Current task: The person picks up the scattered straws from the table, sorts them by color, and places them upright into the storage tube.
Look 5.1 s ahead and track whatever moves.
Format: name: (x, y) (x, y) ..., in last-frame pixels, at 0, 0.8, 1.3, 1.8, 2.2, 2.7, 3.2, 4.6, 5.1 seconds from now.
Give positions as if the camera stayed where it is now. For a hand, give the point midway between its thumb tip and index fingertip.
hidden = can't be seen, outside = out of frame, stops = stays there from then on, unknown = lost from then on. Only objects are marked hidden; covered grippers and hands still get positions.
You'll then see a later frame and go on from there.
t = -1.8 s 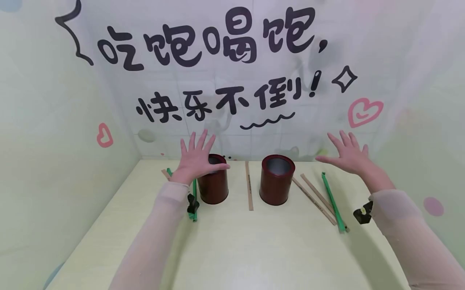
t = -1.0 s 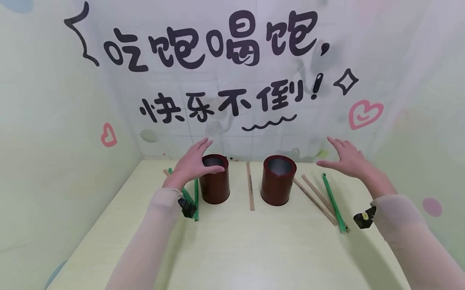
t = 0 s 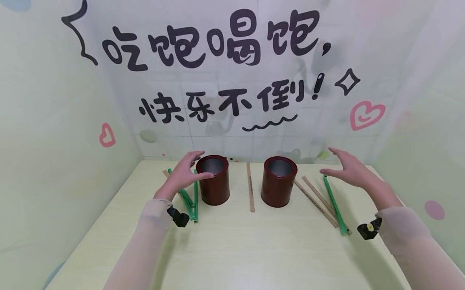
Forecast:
green wrapped straw: (335, 205) (335, 205) (335, 205) (335, 205) (335, 205) (334, 204) (335, 191) (268, 126) (225, 163)
right hand: (318, 160) (323, 167) (325, 180) (332, 193) (332, 200) (329, 206) (327, 194) (253, 138) (226, 153)

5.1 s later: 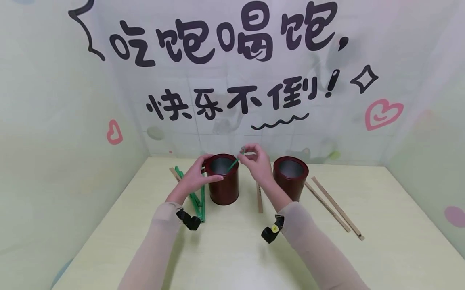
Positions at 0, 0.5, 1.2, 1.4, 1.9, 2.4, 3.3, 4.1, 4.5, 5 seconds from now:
brown paper-wrapped straw: (338, 208) (338, 208) (338, 208) (338, 208) (338, 208) (338, 208) (339, 206) (346, 165) (341, 134) (303, 166)
left hand: (211, 165) (211, 164) (211, 164) (211, 164) (217, 153) (249, 148) (281, 165) (278, 166) stops
right hand: (234, 152) (265, 150) (310, 158) (317, 164) (332, 173) (339, 178) (333, 207) (333, 173) (322, 147) (303, 152)

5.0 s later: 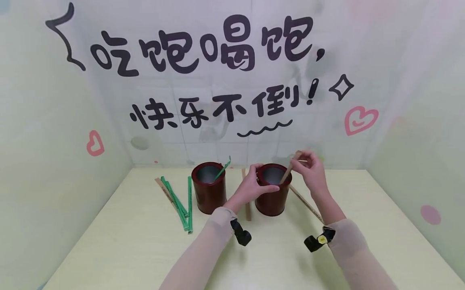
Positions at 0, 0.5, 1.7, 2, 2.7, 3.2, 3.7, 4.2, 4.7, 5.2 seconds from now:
brown paper-wrapped straw: (310, 207) (310, 207) (316, 209) (317, 193) (312, 140) (290, 135) (275, 164) stops
left hand: (263, 174) (264, 174) (265, 176) (265, 175) (265, 174) (264, 175) (264, 175) (265, 174) (248, 171) (243, 195)
right hand: (287, 157) (308, 174) (313, 214) (313, 201) (303, 160) (280, 155) (281, 159) (281, 170) (274, 176) (278, 178)

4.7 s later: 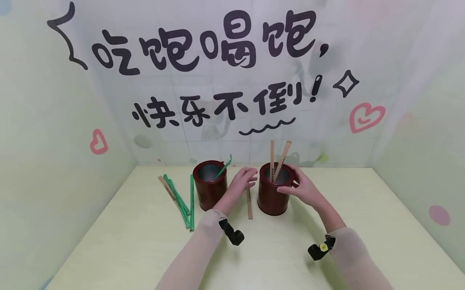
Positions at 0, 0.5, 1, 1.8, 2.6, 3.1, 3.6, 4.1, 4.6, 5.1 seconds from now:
brown paper-wrapped straw: (248, 196) (248, 196) (245, 190) (249, 179) (273, 132) (271, 164) stops
left hand: (249, 169) (244, 193) (242, 199) (243, 184) (268, 151) (265, 159) (250, 150) (206, 137) (184, 151) (175, 159)
right hand: (275, 175) (279, 178) (280, 177) (279, 178) (280, 178) (280, 177) (281, 176) (292, 170) (291, 161) (248, 161)

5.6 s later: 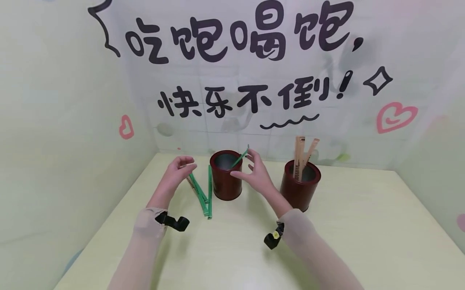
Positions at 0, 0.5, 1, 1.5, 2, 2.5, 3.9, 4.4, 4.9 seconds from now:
green wrapped straw: (198, 193) (198, 193) (197, 191) (202, 189) (194, 150) (211, 122) (231, 153) stops
left hand: (188, 162) (188, 185) (192, 197) (193, 202) (191, 173) (212, 148) (191, 178) (196, 190) (194, 193)
right hand: (234, 160) (224, 162) (230, 164) stops

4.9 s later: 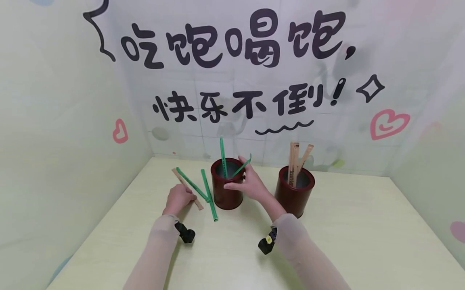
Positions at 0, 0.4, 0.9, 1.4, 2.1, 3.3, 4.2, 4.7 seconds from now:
green wrapped straw: (193, 185) (194, 185) (191, 163) (199, 137) (218, 168) stops
green wrapped straw: (209, 195) (209, 195) (209, 195) (209, 195) (209, 195) (207, 194) (212, 200) (208, 185)
left hand: (188, 198) (191, 196) (186, 182) (204, 161) (203, 178) (204, 204) (207, 205) (200, 195)

